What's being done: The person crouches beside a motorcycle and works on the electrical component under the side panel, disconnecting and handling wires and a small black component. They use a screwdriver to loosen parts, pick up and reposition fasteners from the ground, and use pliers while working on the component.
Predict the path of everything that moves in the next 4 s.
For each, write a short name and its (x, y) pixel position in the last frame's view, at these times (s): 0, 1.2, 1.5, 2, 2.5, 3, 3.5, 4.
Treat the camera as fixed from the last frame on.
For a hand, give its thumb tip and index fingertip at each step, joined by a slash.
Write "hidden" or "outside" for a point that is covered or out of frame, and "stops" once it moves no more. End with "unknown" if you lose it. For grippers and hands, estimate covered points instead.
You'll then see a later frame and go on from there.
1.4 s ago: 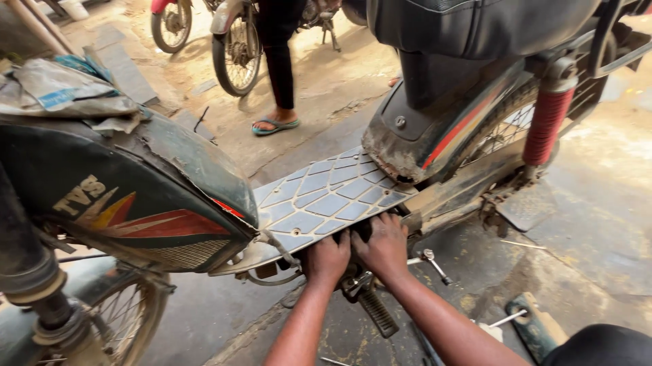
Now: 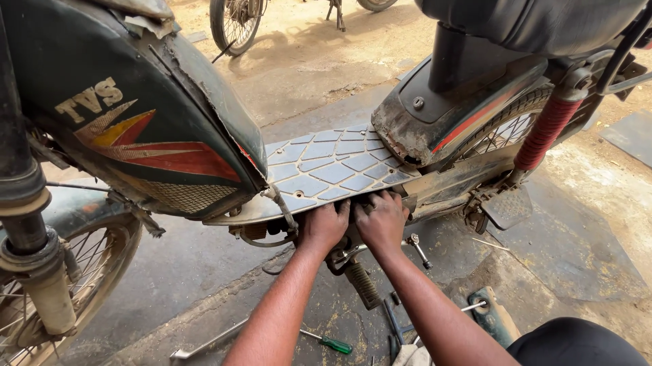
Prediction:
off-white cloth rag: (412, 357) (412, 357) (412, 357) (412, 357) (412, 357) outside outside outside
dark-handled steel T-wrench: (433, 320) (433, 320) (433, 320) (426, 295) (408, 296) (386, 314) stops
left hand: (349, 202)/(338, 188) (344, 197)/(334, 188) (351, 203)/(333, 197) (353, 234)/(341, 206) (332, 222)/(327, 208) (322, 224)/(318, 215) (315, 209)/(313, 197) (302, 212)/(308, 192)
right hand: (357, 208)/(367, 202) (401, 229)/(409, 223) (385, 276)/(384, 269) (398, 314)/(400, 303) (383, 314)/(391, 306) (357, 313)/(357, 318) (386, 365)/(382, 360) outside/(410, 359)

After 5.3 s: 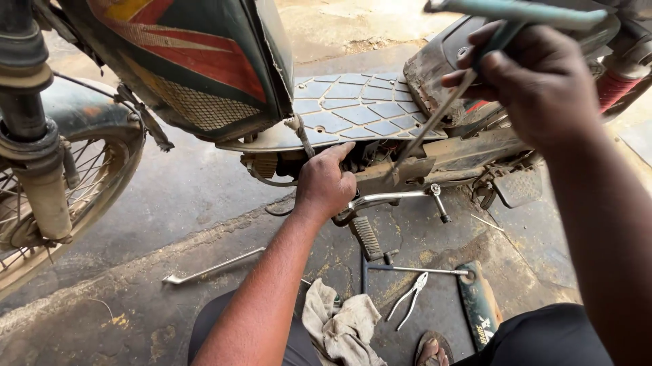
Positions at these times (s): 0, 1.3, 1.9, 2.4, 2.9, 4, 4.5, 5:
teal T-handle socket wrench: (479, 66) (461, 81) (453, 79) (454, 83) (455, 83) (439, 97) stops
right hand: (492, 57)/(477, 40) (441, 67)/(462, 45) (440, 77)/(474, 17) (479, 75)/(489, 45) (485, 85)/(464, 26) (457, 87)/(448, 57) (458, 84)/(465, 34) (466, 62)/(455, 35)

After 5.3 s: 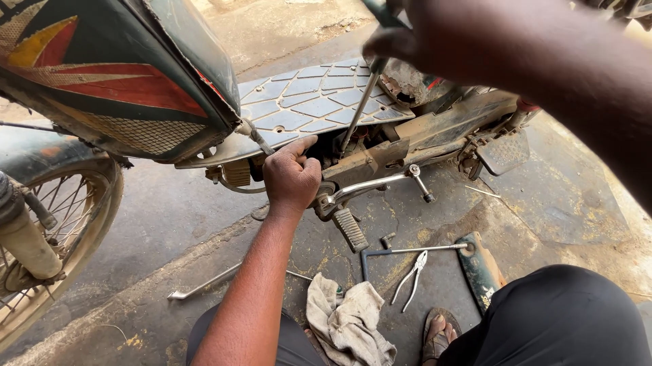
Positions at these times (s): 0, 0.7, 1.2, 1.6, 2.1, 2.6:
teal T-handle socket wrench: (377, 69) (359, 74) (359, 72) (387, 68) (372, 67) (372, 77)
right hand: (382, 64)/(401, 23) (385, 62)/(362, 21) (392, 41)/(382, 22) (385, 32)/(415, 8) (370, 53)/(423, 38) (394, 48)/(415, 47)

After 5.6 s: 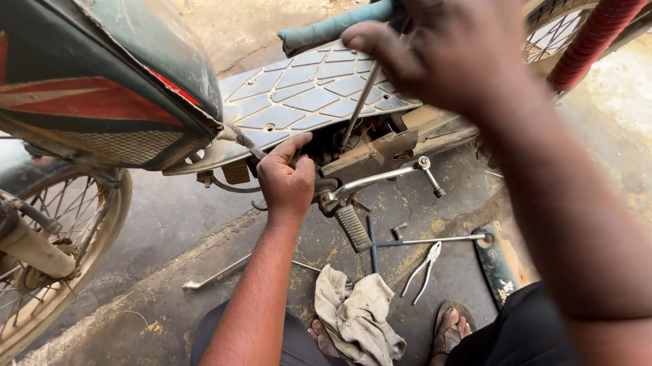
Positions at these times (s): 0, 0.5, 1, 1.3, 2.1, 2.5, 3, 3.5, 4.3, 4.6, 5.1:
teal T-handle socket wrench: hidden hidden (364, 73) (440, 171) (400, 237) (393, 249) stops
chrome kick-start lever: (379, 177) (379, 177) (379, 177) (379, 177) (379, 177) (369, 175) (355, 158) (372, 180) (386, 178) (344, 205) (381, 176)
black ignition cable: hidden hidden hidden (268, 175) (305, 189) (289, 199) (295, 202) (292, 212) (301, 210) (303, 203) (303, 213)
left hand: (300, 157)/(304, 133) (300, 157)/(302, 132) (293, 161)/(304, 145) (278, 202)/(281, 212) (291, 191)/(292, 197) (257, 197)/(258, 198) (265, 197)/(265, 197) (267, 205)/(265, 207) (274, 202)/(275, 202) (279, 203)/(275, 208) (273, 206)/(273, 205)

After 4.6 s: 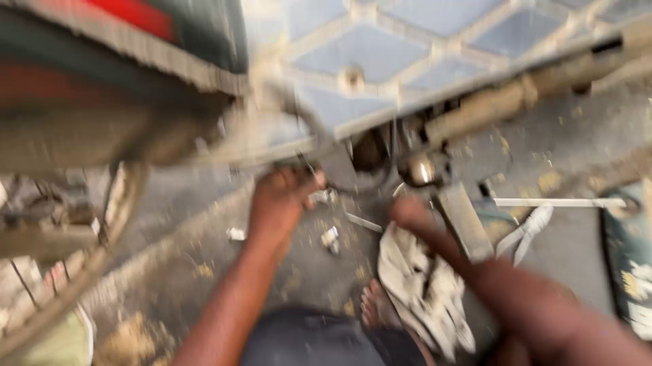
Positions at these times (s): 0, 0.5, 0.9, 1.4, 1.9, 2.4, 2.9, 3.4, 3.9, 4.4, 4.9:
chrome kick-start lever: (413, 183) (492, 164) (457, 184) (446, 186) (505, 166) (412, 197) (496, 174) (473, 181) (408, 214) (486, 206) (503, 181)
black ignition cable: (362, 190) (360, 206) (361, 205) (366, 199) (356, 211) (355, 201) (364, 214) (344, 217) (351, 215) (323, 206) (323, 206)
left hand: (327, 189)/(321, 191) (319, 192)/(319, 188) (319, 192)/(318, 190) (321, 190)/(317, 178) (315, 197)/(316, 196) (315, 191)/(316, 191) (314, 196)/(310, 192) (309, 203)/(309, 201) (309, 201)/(311, 200) (318, 220)/(300, 205) (426, 351)/(405, 244)
right hand: (412, 210)/(421, 212) (557, 176)/(559, 177) (485, 195)/(493, 199) (435, 218)/(450, 226) (587, 174)/(583, 171) (424, 213)/(432, 211) (563, 200)/(578, 206) (534, 179)/(554, 189) (422, 220)/(432, 223) (497, 201)/(507, 201) (469, 235)/(477, 219)

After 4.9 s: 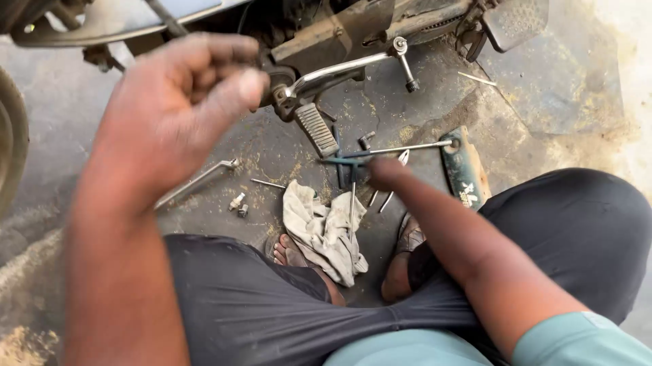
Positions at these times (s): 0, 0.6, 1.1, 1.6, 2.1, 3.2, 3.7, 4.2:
teal T-handle socket wrench: (354, 178) (355, 187) (321, 229) outside outside outside outside outside
left hand: (259, 94)/(251, 61) (286, 146)/(271, 121) (276, 136)/(259, 112) (279, 146)/(263, 121) (280, 154)/(261, 134) (273, 22)/(288, 44) (248, 15)/(277, 25) (252, 17)/(278, 26)
right hand: (369, 181)/(374, 169) (349, 198)/(355, 191) (321, 218)/(322, 219) outside unknown

